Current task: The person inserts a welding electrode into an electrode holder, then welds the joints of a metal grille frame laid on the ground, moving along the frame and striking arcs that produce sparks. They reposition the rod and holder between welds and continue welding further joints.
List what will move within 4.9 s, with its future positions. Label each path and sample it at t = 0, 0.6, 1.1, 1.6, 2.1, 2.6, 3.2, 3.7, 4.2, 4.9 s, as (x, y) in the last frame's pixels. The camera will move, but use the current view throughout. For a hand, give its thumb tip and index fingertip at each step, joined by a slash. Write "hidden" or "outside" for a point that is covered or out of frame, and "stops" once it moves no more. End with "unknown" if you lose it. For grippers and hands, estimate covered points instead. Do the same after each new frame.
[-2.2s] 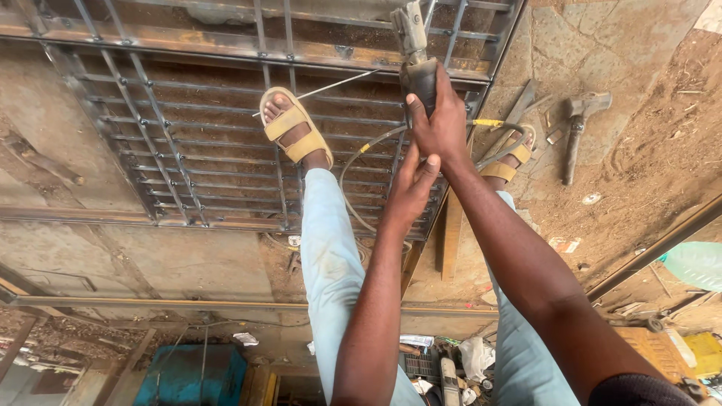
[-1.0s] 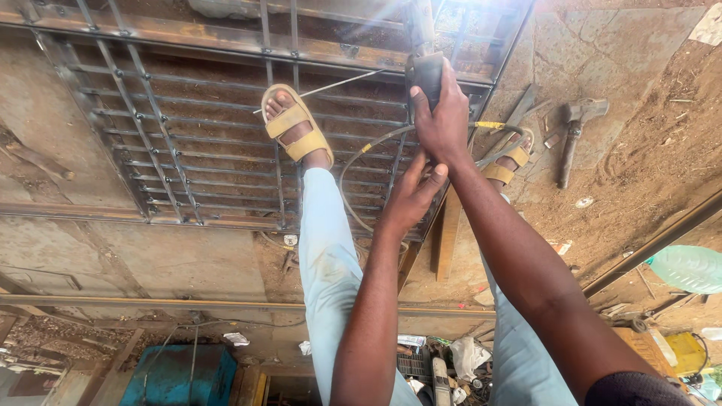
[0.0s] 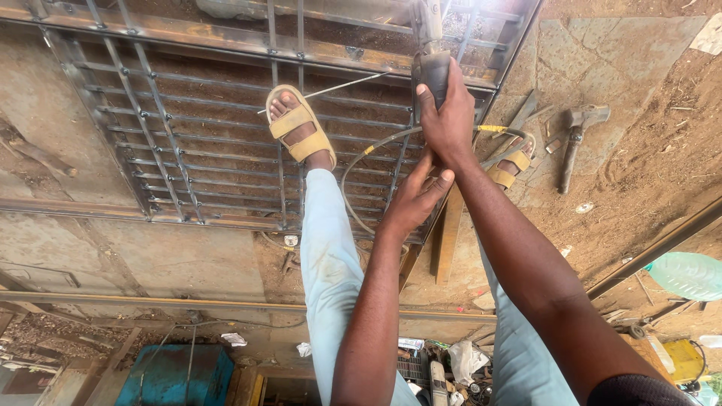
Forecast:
black welding electrode holder: (431, 63) (432, 63) (433, 62) (433, 59) (433, 61) (410, 62) (413, 60) stops
right hand: (421, 86)/(452, 53) (421, 87)/(451, 55) (424, 87)/(451, 53) (423, 83)/(450, 49) (419, 80)/(450, 45) (400, 85)/(432, 49) (403, 82)/(429, 46) (405, 80)/(429, 44) (401, 76)/(432, 41) (400, 71)/(432, 33)

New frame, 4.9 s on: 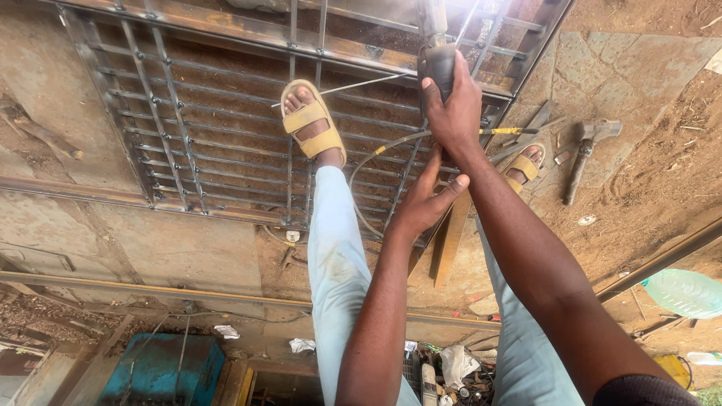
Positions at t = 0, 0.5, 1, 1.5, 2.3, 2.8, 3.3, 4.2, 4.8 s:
black welding electrode holder: (437, 58) (437, 57) (437, 58) (466, 56) (573, 35) (561, 38) (557, 46) stops
left hand: (466, 179)/(435, 145) (467, 178)/(437, 142) (467, 178)/(437, 141) (440, 156)/(406, 119) (531, 136)/(508, 67) (540, 134)/(526, 60) (545, 137)/(527, 64) stops
right hand: (423, 73)/(457, 37) (423, 73)/(449, 39) (424, 71)/(447, 34) (448, 74)/(490, 41) (535, 45)/(566, 25) (536, 36)/(562, 16) (537, 45)/(555, 24) stops

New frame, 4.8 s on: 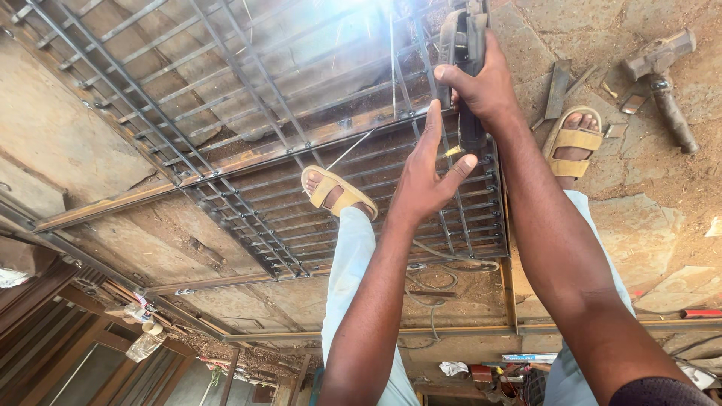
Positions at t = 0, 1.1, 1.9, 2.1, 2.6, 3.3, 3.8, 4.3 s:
left hand: (474, 158)/(431, 103) (473, 156)/(430, 101) (484, 161)/(443, 100) (485, 161)/(443, 99) stops
right hand: (440, 72)/(462, 33) (437, 69)/(458, 29) (454, 67)/(479, 34) (454, 65)/(476, 33) (454, 65)/(477, 32) (456, 65)/(478, 30) (455, 60)/(476, 29) (455, 59)/(474, 29)

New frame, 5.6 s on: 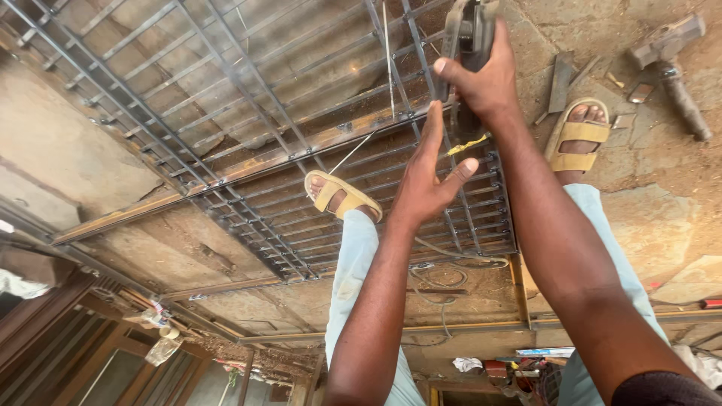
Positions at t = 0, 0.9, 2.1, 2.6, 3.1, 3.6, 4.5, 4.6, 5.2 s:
black welding electrode holder: (470, 50) (370, 62) (366, 65) (367, 63) (366, 62) (374, 58) (376, 57) (379, 55) (360, 68)
left hand: (476, 163)/(433, 104) (412, 194)/(390, 156) (404, 206)/(389, 172) (404, 205)/(388, 171) (404, 205)/(388, 172) (404, 205)/(388, 171) (405, 204)/(389, 170) (404, 205)/(389, 170) (399, 206)/(385, 171)
right hand: (434, 65)/(469, 19) (366, 78)/(373, 28) (360, 68)/(368, 46) (358, 65)/(367, 46) (357, 64)/(368, 45) (367, 60)/(374, 43) (370, 60)/(375, 41) (372, 57)/(379, 41) (358, 76)/(362, 46)

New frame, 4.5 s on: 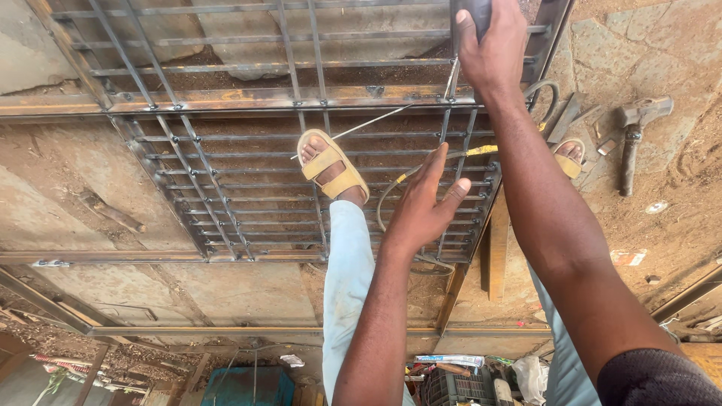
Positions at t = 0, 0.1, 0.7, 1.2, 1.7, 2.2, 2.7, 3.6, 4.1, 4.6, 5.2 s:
black welding electrode holder: (473, 15) (475, 15) (447, 21) (447, 19) (450, 21) (449, 21) (450, 19) (451, 18) (461, 24) (574, 133) outside
left hand: (467, 181)/(440, 143) (467, 181)/(441, 143) (464, 182)/(438, 143) (457, 182)/(431, 143) (451, 184)/(425, 145) (446, 183)/(420, 144) (445, 182)/(420, 143) (445, 182)/(420, 146) (443, 176)/(416, 137) (443, 170)/(408, 144) outside/(431, 404)
right hand: (465, 16)/outside (466, 13)/outside (439, 28)/outside (441, 22)/(456, 2) (444, 20)/(456, 2) (441, 18)/(454, 4) (441, 9)/outside (442, 5)/outside (447, 30)/outside (557, 154)/(583, 106) outside

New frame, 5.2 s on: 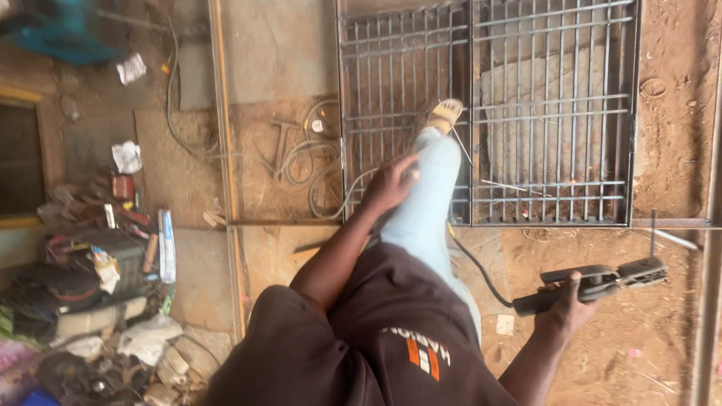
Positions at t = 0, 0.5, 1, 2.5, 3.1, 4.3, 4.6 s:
black welding electrode holder: (592, 284) (619, 318) (575, 267) (538, 207) (538, 208) (544, 209) (544, 209)
left hand: (417, 174)/(415, 156) (467, 136)/(469, 121) (606, 154)/(612, 151) (520, 205)/(537, 195) (521, 205)/(537, 196) (527, 210)/(543, 201) (527, 210)/(543, 201)
right hand: (576, 271)/(590, 274) (604, 302)/(629, 312) (580, 254)/(576, 272) (537, 196)/(543, 217) (539, 198)/(545, 217) (546, 201)/(550, 217) (546, 200)/(552, 215)

